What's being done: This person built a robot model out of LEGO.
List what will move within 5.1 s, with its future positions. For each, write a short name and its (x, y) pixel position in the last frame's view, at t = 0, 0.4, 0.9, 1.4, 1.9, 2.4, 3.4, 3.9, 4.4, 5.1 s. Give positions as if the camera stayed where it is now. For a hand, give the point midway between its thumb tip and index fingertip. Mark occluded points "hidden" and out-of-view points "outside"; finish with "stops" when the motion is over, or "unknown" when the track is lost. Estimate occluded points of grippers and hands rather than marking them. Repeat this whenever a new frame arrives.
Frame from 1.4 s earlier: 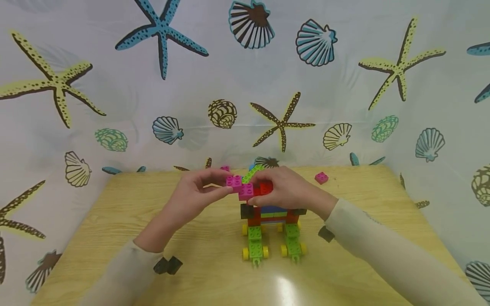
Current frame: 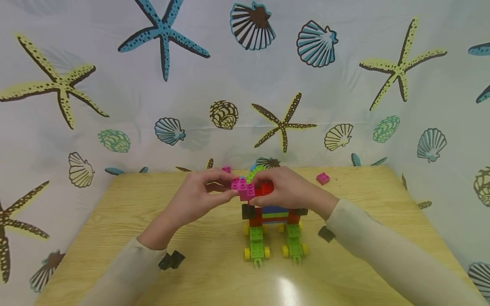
multicolored LEGO robot model: (274, 214) (275, 214) (274, 214) (271, 214) (270, 214) (235, 215) (198, 222) (198, 223) (209, 220) (255, 212)
pink square brick: (239, 184) (239, 184) (237, 185) (235, 186) (234, 186) (192, 190) (147, 200) (146, 200) (160, 197) (215, 187)
pink square brick: (227, 170) (227, 170) (227, 170) (227, 170) (227, 170) (227, 170) (226, 171) (226, 173) (230, 168) (284, 173)
left hand: (226, 184) (231, 179) (268, 181) (285, 189) (277, 193) (243, 188) (206, 193) (206, 193) (217, 191) (262, 186)
right hand: (238, 193) (255, 185) (278, 189) (277, 190) (276, 191) (254, 184) (215, 169) (214, 173) (217, 167) (265, 172)

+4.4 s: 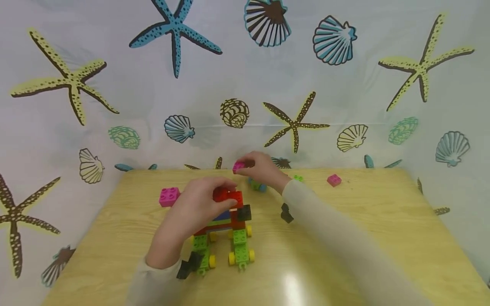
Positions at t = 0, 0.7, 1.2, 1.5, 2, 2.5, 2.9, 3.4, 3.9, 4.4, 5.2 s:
multicolored LEGO robot model: (219, 221) (265, 214) (276, 213) stops
pink square brick: (169, 196) (225, 187) (239, 185) stops
pink square brick: (239, 167) (297, 175) (310, 185) (311, 185) (309, 188) stops
left hand: (227, 191) (273, 187) (286, 186) (287, 187) (285, 185) (289, 186) stops
right hand: (225, 166) (276, 173) (288, 182) (289, 183) (288, 185) (288, 183) (289, 185) (303, 164) (313, 169) (314, 175) (312, 178)

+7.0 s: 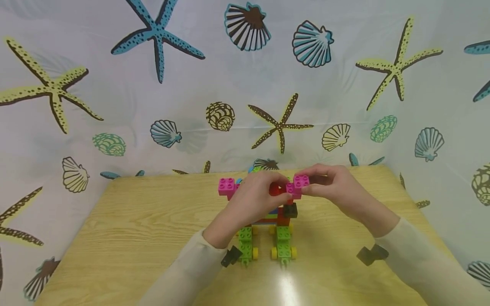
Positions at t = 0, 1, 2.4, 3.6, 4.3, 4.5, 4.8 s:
multicolored LEGO robot model: (264, 215) (264, 215) (264, 215) (239, 210) (216, 206) stops
pink square brick: (227, 186) (227, 186) (227, 187) (198, 183) (173, 180) stops
pink square brick: (293, 190) (293, 191) (292, 190) (265, 184) (239, 179) stops
pink square brick: (301, 181) (301, 182) (301, 184) (271, 178) (245, 172) stops
left hand: (276, 189) (275, 189) (224, 189) (202, 185) (179, 181) stops
right hand: (280, 180) (281, 182) (276, 185) (273, 175) (269, 173) stops

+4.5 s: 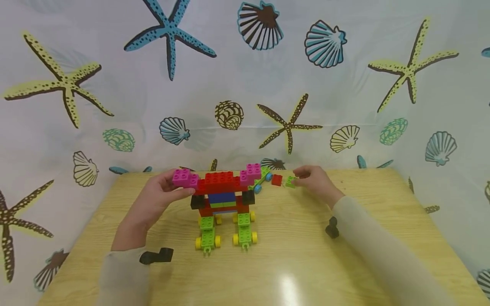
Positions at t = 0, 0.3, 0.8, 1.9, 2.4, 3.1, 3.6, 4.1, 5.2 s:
red square brick: (276, 180) (276, 180) (276, 180) (276, 168) (259, 153) (220, 167) (218, 172) stops
right hand: (275, 174) (274, 176) (267, 175) (261, 166) (245, 153) (211, 165) (209, 171) (210, 174) (245, 154)

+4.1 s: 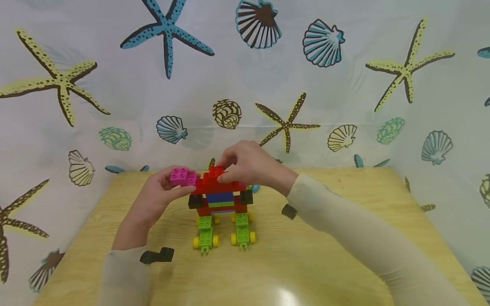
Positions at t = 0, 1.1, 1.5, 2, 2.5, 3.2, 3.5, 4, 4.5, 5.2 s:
lime green square brick: (288, 181) (288, 181) (288, 181) (289, 180) (288, 179) (283, 162) (269, 149) (230, 152) (214, 164) (214, 167)
right hand: (208, 174) (243, 154) (259, 160) (271, 171) (271, 176) (265, 162) (252, 150) (218, 153) (203, 165) (203, 167)

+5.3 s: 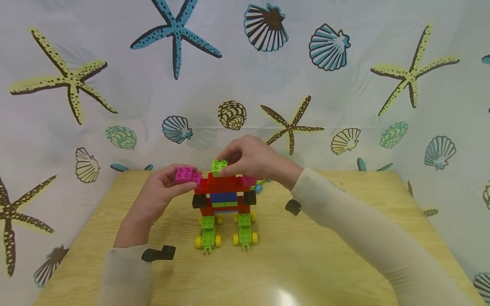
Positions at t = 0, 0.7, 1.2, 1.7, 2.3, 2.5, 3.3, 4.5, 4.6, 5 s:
multicolored LEGO robot model: (224, 204) (222, 204) (219, 204) (219, 204) (219, 204) (219, 203) (231, 202) (280, 195) stops
pink square brick: (184, 175) (181, 175) (178, 176) (178, 176) (177, 176) (178, 176) (191, 174) (249, 161) stops
pink square brick: (249, 181) (247, 179) (244, 178) (243, 178) (243, 178) (243, 178) (255, 176) (308, 173) stops
pink square brick: hidden (254, 171) (251, 171) (250, 171) (251, 171) (250, 170) (263, 169) (317, 169) stops
lime green square brick: (220, 167) (218, 168) (214, 168) (214, 168) (213, 169) (214, 168) (227, 166) (283, 164) stops
green car base with blue wheels: (260, 184) (260, 184) (259, 177) (264, 180) (267, 179) (270, 178) (287, 155) (298, 148) stops
left hand: (189, 173) (187, 174) (184, 174) (184, 174) (184, 174) (184, 174) (196, 172) (249, 151) (252, 150) (255, 152)
right hand: (209, 167) (243, 155) (245, 167) (257, 174) (259, 177) (260, 177) (276, 156) (279, 150) stops

